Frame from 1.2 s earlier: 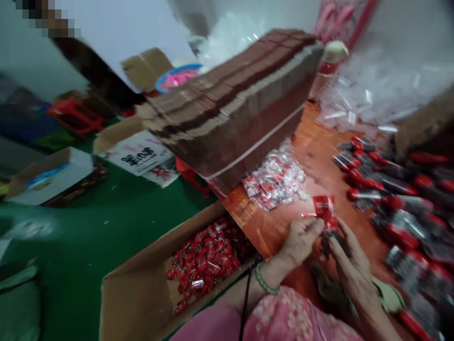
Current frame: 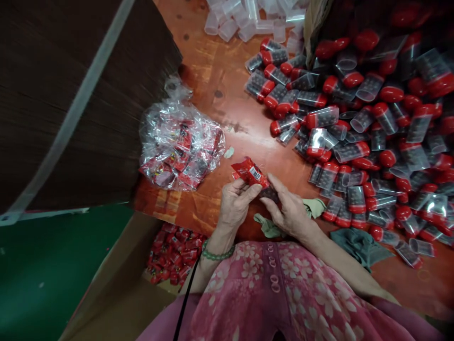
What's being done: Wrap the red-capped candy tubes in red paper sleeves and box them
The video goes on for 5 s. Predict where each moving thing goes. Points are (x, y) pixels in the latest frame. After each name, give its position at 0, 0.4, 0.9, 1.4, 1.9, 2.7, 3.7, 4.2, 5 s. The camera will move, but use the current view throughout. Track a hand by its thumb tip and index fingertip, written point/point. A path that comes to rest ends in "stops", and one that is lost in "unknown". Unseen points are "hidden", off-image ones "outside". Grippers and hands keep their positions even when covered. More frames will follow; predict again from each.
red paper sleeve: (251, 174) (255, 167) (255, 168) (255, 176) (252, 182) (245, 183) (259, 180) (255, 191) hidden
left hand: (262, 184)/(260, 178) (266, 180)/(266, 176) (268, 182)/(268, 174) (270, 190)/(265, 182) (268, 193)/(269, 189) (258, 188)/(264, 185) (267, 187)/(271, 196) (262, 199)/(268, 201) (244, 203)/(243, 185)
right hand: (264, 200)/(266, 172) (268, 195)/(267, 175) (268, 194)/(271, 177) (268, 202)/(271, 189) (267, 204)/(268, 198) (263, 202)/(262, 195) (267, 194)/(266, 182) (263, 209)/(262, 196) (254, 183)/(249, 181)

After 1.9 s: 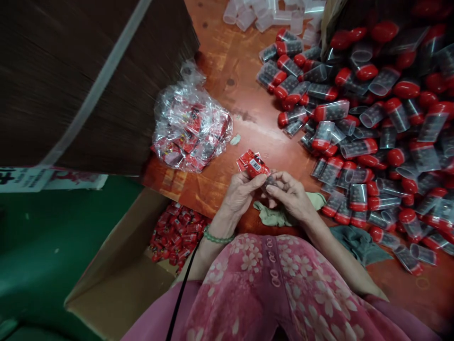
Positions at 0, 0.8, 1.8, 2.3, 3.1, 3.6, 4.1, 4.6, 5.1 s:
red paper sleeve: (253, 166) (246, 168) (261, 166) (255, 177) hidden hidden hidden hidden hidden
red-capped candy tube: (292, 116) (292, 116) (292, 116) (292, 116) (292, 116) (292, 116) (285, 118) (281, 157) (274, 185)
red paper sleeve: hidden hidden (245, 163) (245, 163) (247, 159) (249, 158) (251, 156) (245, 167) (247, 185)
left hand: (268, 176)/(269, 176) (258, 171)/(265, 172) (267, 173)/(270, 184) (262, 184)/(267, 188) (244, 188)/(245, 171) (246, 168)/(253, 168) (252, 165)/(255, 164) (254, 172)/(251, 172) (258, 189)/(254, 190)
right hand: (265, 189)/(267, 185) (263, 188)/(263, 182) (266, 180)/(267, 169) (262, 193)/(262, 182) (256, 171)/(251, 170) (276, 136)/(273, 136) (277, 120)/(281, 117) (280, 163)/(270, 157) (275, 186)/(266, 183)

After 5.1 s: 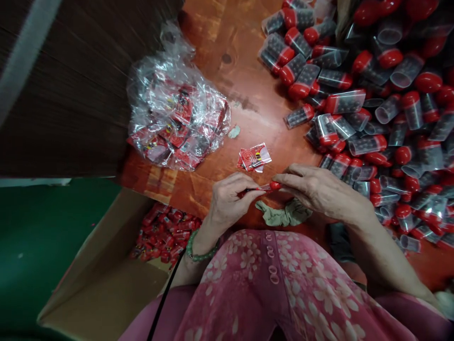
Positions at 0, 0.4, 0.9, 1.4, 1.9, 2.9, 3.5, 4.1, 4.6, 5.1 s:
red-capped candy tube: (282, 186) (273, 194) (268, 189) (274, 186) (277, 191) (260, 175) (262, 176) (256, 178) (243, 186) hidden
red paper sleeve: (257, 189) (256, 195) (255, 192) (260, 190) (263, 194) (236, 164) (238, 159) (236, 167) (237, 181) hidden
left hand: (266, 191)/(261, 192) (266, 197)/(264, 198) (268, 200)/(265, 202) (273, 200)/(269, 200) (273, 200)/(271, 200) (253, 171)/(252, 174) (256, 170)/(259, 171) (249, 167)/(265, 169) (249, 183)/(260, 185) (188, 230)/(164, 209)
right hand: (284, 188)/(272, 183) (271, 198)/(265, 197) (264, 191)/(260, 191) (276, 187)/(271, 186) (282, 193)/(276, 190) (266, 184)/(262, 173) (260, 184)/(261, 178) (255, 188)/(260, 184) (240, 199)/(251, 194) (303, 219)/(292, 203)

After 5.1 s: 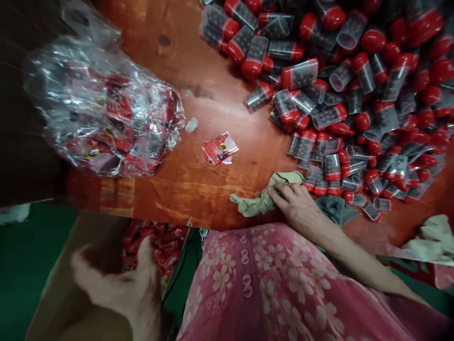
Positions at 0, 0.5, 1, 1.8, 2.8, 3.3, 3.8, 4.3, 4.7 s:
red-capped candy tube: (311, 178) (311, 178) (312, 176) (321, 163) (277, 161) (259, 181) (256, 192) (255, 189) (266, 175)
red paper sleeve: (221, 147) (221, 147) (226, 143) (225, 142) (219, 147) (232, 183) (234, 195) (232, 194) (238, 195)
light green cloth: (268, 195) (265, 183) (254, 197) stops
left hand: (161, 239)/(122, 222) (254, 190)/(247, 190) (238, 168)/(234, 146) (225, 149)/(229, 147) (226, 156)/(224, 157) (243, 187)/(237, 188) (248, 196)/(243, 197) (243, 199)/(243, 195) (241, 194)/(244, 189)
right hand: (281, 203)/(269, 190) (265, 188)/(265, 195) (318, 192)/(300, 178) (313, 172)/(312, 161) (272, 172)/(267, 159) (261, 188)/(249, 177) (256, 198)/(244, 193) (248, 194)/(243, 192) (259, 183)/(251, 172)

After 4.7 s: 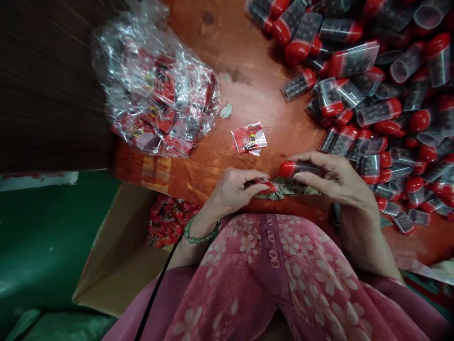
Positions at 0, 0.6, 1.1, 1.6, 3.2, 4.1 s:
red-capped candy tube: (301, 170) (290, 191) (286, 178) (287, 170) (273, 161) (265, 150)
red paper sleeve: (264, 186) (260, 188) (258, 179) (259, 165) (245, 142) (243, 134)
left hand: (269, 185)/(272, 181) (273, 191)/(276, 186) (271, 181)/(266, 166) (269, 176)/(270, 168) (269, 149)/(273, 147) (254, 141)/(268, 143)
right hand: (293, 176)/(284, 164) (284, 195)/(271, 194) (277, 183)/(268, 178) (281, 170)/(272, 162) (269, 171)/(265, 161) (265, 156)/(271, 153)

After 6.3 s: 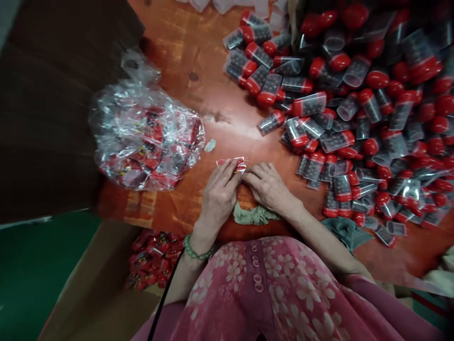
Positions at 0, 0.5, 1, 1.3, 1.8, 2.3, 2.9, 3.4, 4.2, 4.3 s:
red-capped candy tube: (314, 167) (309, 165) (281, 176) (263, 191) (263, 200) (263, 202) (261, 205) (261, 212) (250, 195) (248, 191)
red paper sleeve: (233, 166) (234, 166) (238, 183) (233, 198) (238, 203) (235, 206) (238, 205) (234, 213) (216, 186) (215, 180)
left hand: (240, 182)/(246, 171) (241, 180)/(242, 175) (245, 186)/(242, 187) (251, 200)/(246, 199) (253, 205)/(251, 204) (254, 211)/(255, 205) (255, 209)/(254, 209) (251, 209)/(250, 215) (238, 197)/(242, 198) (235, 197)/(240, 191)
right hand: (246, 182)/(240, 177) (298, 170)/(316, 156) (280, 185)/(280, 172) (270, 198)/(262, 189) (270, 204)/(257, 198) (266, 206)/(251, 202) (263, 209)/(245, 203) (260, 217)/(240, 208) (243, 202)/(241, 185) (241, 199)/(240, 181)

